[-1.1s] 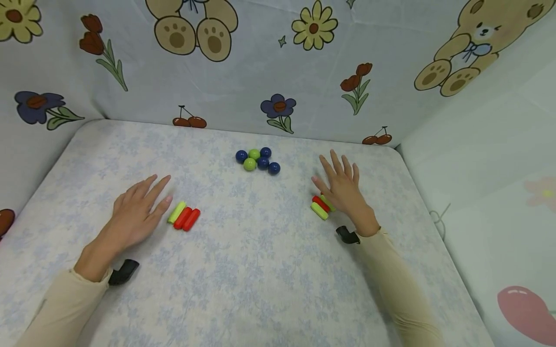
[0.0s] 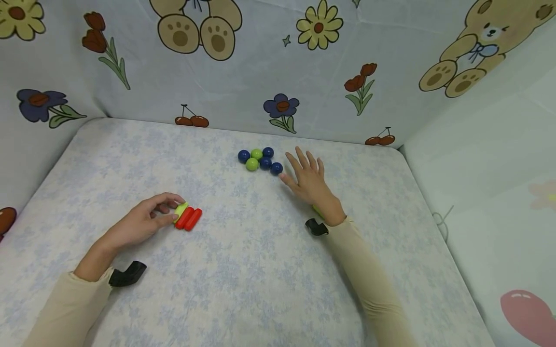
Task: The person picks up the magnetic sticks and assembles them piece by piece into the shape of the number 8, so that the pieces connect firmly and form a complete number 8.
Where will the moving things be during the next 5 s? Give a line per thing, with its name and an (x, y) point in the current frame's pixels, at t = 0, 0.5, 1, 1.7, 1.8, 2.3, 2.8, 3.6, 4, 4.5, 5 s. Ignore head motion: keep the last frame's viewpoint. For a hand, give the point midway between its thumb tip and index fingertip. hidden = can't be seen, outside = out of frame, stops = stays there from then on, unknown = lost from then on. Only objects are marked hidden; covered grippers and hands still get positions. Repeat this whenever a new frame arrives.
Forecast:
dark blue magnetic ball: (276, 169) (276, 169) (276, 169) (279, 174) (279, 175) (278, 182) (277, 198) (278, 208) stops
right hand: (287, 164) (278, 165) (277, 168) (278, 173) (278, 174) (277, 183) (277, 199) (278, 212) stops

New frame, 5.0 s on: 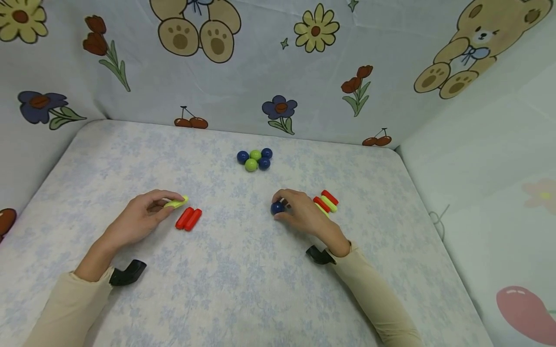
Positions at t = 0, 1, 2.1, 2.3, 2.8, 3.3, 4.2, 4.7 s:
yellow-green magnetic stick: (176, 202) (218, 203) (258, 206) stops
left hand: (182, 206) (220, 207) (261, 208) (262, 207) (263, 208) (260, 204) (247, 170) (238, 154)

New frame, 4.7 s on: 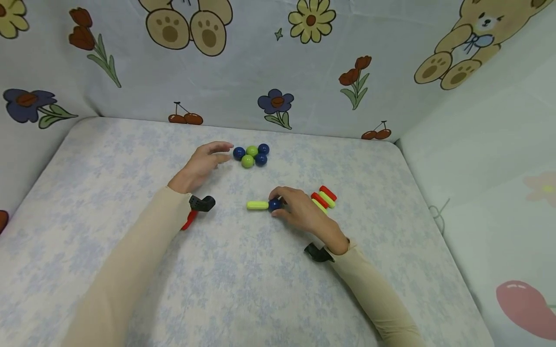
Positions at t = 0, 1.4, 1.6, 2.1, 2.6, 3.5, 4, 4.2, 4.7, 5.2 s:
dark blue magnetic ball: (239, 153) (237, 154) (236, 156) (234, 163) (242, 185) (237, 202) stops
left hand: (234, 150) (240, 151) (239, 152) (240, 160) (246, 183) (242, 202) (242, 202) (243, 202) (241, 201) (223, 198)

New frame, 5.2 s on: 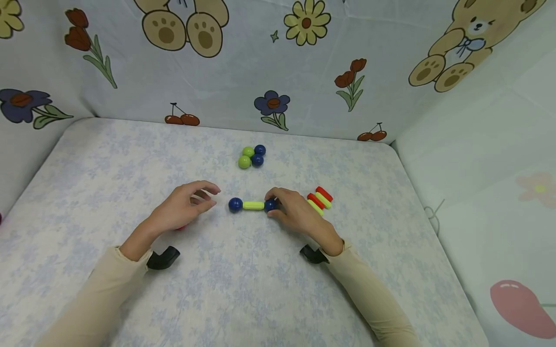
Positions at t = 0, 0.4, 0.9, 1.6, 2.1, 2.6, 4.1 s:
red magnetic stick: hidden (175, 221) (176, 218) (175, 218) (172, 213) (173, 210) (206, 213)
left hand: (219, 198) (201, 199) (185, 210) (180, 215) (181, 213) (182, 210) (215, 211)

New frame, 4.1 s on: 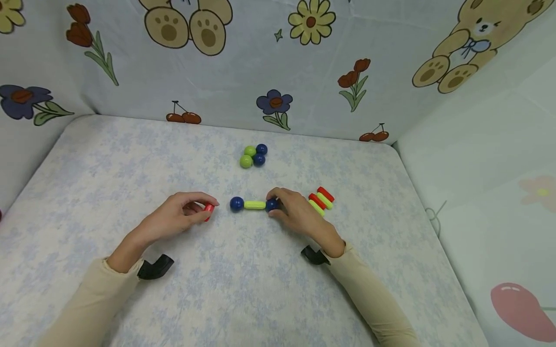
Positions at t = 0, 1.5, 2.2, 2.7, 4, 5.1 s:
red magnetic stick: (208, 213) (233, 220) stops
dark blue magnetic ball: (259, 160) (259, 160) (259, 160) (259, 160) (258, 160) (267, 171)
left hand: (216, 211) (241, 219) (243, 210) stops
right hand: (271, 207) (269, 203) (269, 202) (269, 203) (261, 161) (266, 171)

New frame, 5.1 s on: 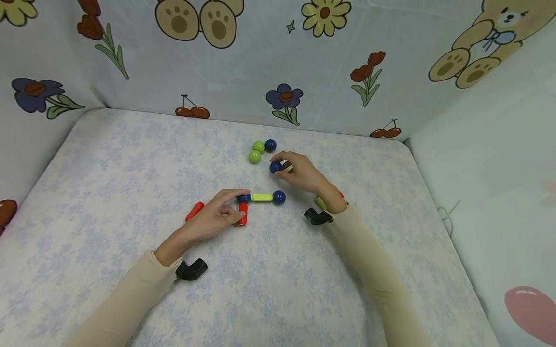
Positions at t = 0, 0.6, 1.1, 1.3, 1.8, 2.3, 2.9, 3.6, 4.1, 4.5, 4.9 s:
dark blue magnetic ball: (276, 168) (272, 190) (265, 210) (260, 217) (248, 231) (246, 233) stops
right hand: (276, 167) (273, 191) (266, 213) (261, 219) (249, 236) (246, 238) (246, 238) (260, 228) (287, 216) (310, 204) (323, 204)

